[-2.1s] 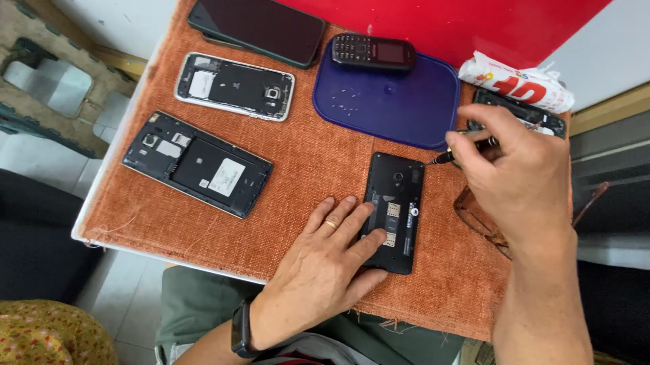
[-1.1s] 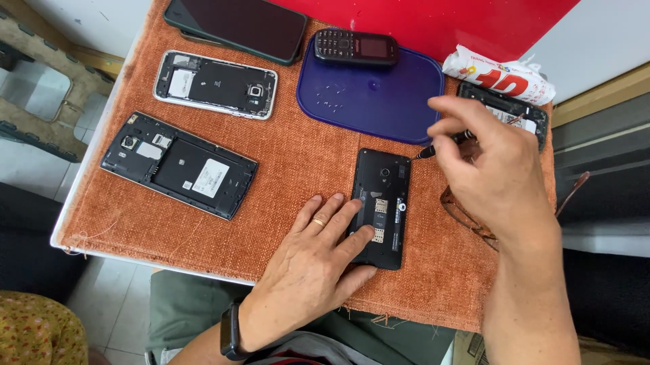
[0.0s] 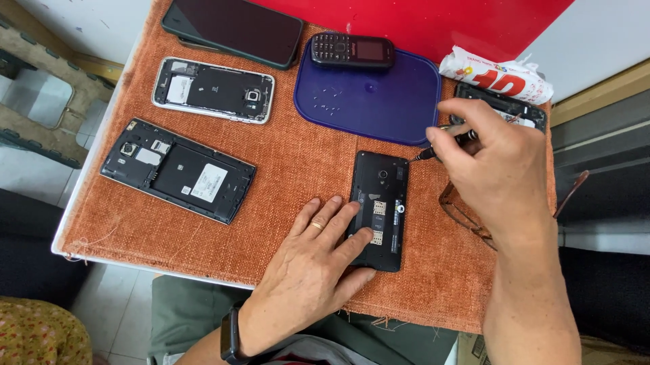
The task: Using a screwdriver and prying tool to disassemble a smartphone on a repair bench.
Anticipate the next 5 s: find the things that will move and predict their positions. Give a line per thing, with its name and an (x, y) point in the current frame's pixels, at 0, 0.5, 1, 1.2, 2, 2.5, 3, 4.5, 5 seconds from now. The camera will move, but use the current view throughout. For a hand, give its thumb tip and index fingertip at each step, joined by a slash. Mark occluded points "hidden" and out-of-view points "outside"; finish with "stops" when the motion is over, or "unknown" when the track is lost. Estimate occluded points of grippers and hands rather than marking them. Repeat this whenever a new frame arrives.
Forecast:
right hand: (434, 128)/(439, 109) (435, 128)/(442, 108) (443, 138)/(429, 104) (435, 131)/(440, 110) (429, 134)/(434, 111) (440, 132)/(434, 107) (437, 144)/(422, 102) (431, 135)/(428, 104) (440, 137)/(419, 97)

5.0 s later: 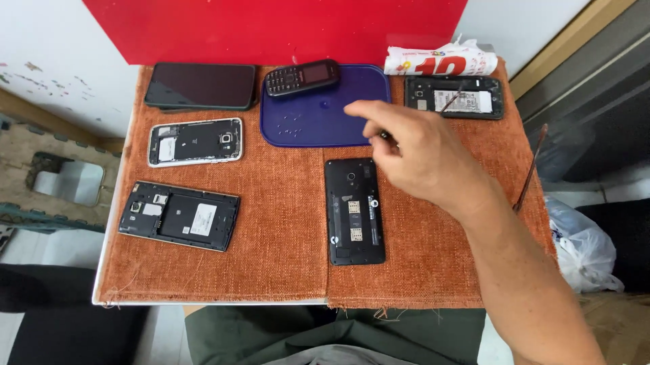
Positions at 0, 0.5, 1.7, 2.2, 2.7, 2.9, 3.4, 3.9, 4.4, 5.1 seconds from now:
black precision screwdriver: (386, 136) (401, 137) (395, 141) (399, 139) (394, 146) stops
right hand: (383, 135)/(351, 107) (384, 128)/(371, 103) (389, 139)/(370, 114) (383, 135)/(373, 112) (379, 138)/(363, 116) (385, 143)/(358, 112) (388, 134)/(374, 104) (381, 135)/(374, 113) (387, 133)/(372, 104) (387, 130)/(376, 109)

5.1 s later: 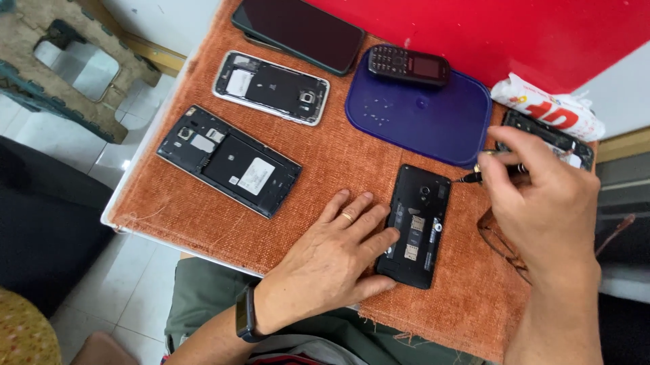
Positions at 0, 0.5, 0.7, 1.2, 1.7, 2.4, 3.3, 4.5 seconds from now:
right hand: (491, 155)/(492, 130) (498, 166)/(489, 127) (487, 159)/(495, 128) (493, 169)/(488, 126) (498, 169)/(494, 131) (492, 167)/(490, 135) (486, 163)/(495, 130) (485, 170)/(495, 123)

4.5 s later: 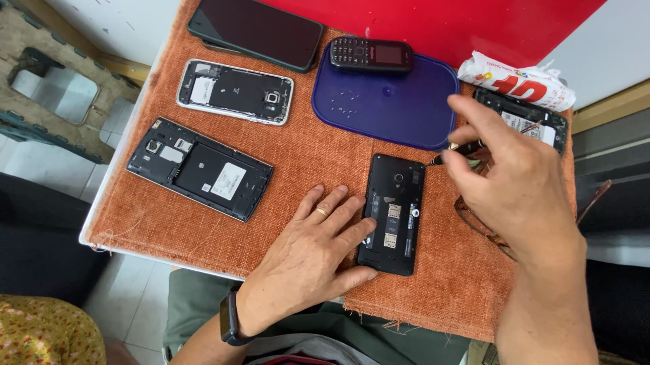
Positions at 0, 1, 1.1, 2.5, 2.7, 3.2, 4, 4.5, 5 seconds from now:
black precision screwdriver: (463, 150) (484, 132) (457, 116) (382, 115) (403, 117) (485, 206) (475, 219) stops
left hand: (379, 274)/(373, 222) (369, 279)/(377, 238) (368, 280)/(372, 235) (364, 276)/(366, 235) (366, 277)/(368, 235) (372, 275)/(373, 231) stops
right hand: (451, 149)/(454, 101) (479, 127)/(492, 68) (449, 108)/(461, 50) (378, 108)/(384, 70) (398, 108)/(412, 70) (499, 196)/(530, 173) (485, 208)/(510, 192) (487, 210)/(513, 192) (488, 211)/(517, 194)

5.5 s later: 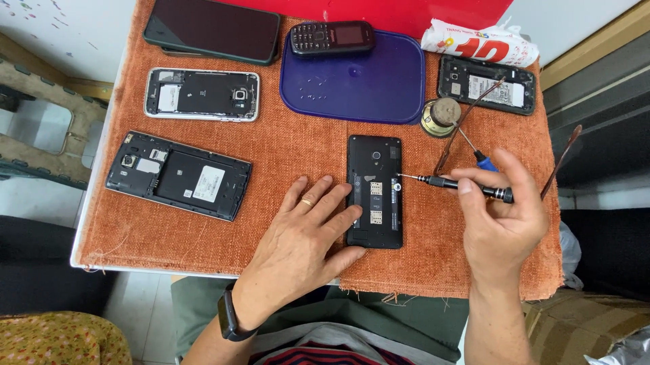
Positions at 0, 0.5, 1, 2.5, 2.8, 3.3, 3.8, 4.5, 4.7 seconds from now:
black precision screwdriver: (456, 185) (458, 186) (455, 189) (471, 226) (470, 221) (469, 219) (469, 220) (463, 218) (463, 218)
blue-handled screwdriver: (479, 156) (479, 156) (479, 156) (499, 182) (556, 102) (528, 54) (365, 179) (364, 236) (365, 236)
round metal speaker magnet: (442, 117) (442, 117) (442, 117) (442, 117) (464, 135) (467, 136) (454, 129) stops
brown-framed eyeglasses: (481, 190) (481, 190) (481, 190) (481, 190) (496, 200) (486, 201) (474, 193) stops
left hand: (364, 250)/(359, 211) (363, 251)/(359, 212) (363, 252)/(360, 213) (503, 155)/(489, 165) (532, 115)/(529, 116) (551, 59)/(528, 71) (371, 189)/(372, 166) (367, 244)/(383, 232) (362, 240)/(384, 235)
right hand: (466, 180)/(495, 152) (467, 179)/(497, 154) (459, 187)/(484, 159) (477, 225)/(499, 204) (482, 224)/(504, 204) (482, 222)/(505, 199) (483, 222)/(504, 200) (476, 219)/(497, 198) (477, 221)/(497, 198)

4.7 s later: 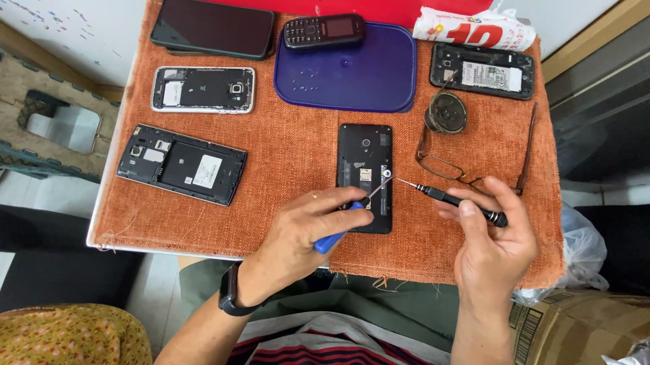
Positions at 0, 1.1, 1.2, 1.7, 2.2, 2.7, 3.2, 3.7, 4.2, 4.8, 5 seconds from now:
black precision screwdriver: (453, 201) (456, 200) (460, 200) (458, 198) (459, 198) (448, 182) (439, 177) (438, 179) (438, 177) stops
blue-handled screwdriver: (348, 215) (350, 198) (353, 196) (353, 196) (356, 195) (357, 195) (355, 194) (359, 194) (359, 193) (366, 205) (363, 202)
left hand: (351, 222)/(368, 215) (338, 211)/(368, 199) (342, 209)/(370, 196) (348, 208)/(372, 195) (356, 205)/(374, 188) (357, 203)/(375, 184) (359, 203)/(374, 181) (362, 203)/(376, 181) (364, 202)/(376, 180) (369, 214)/(381, 190) (372, 214)/(377, 184)
right hand: (466, 203)/(487, 180) (470, 201)/(489, 180) (473, 201)/(492, 179) (463, 203)/(491, 178) (469, 202)/(493, 178) (450, 173)/(476, 154) (442, 169)/(467, 150) (444, 171)/(468, 152) (443, 168)/(467, 150) (434, 171)/(457, 152) (435, 170)/(457, 152)

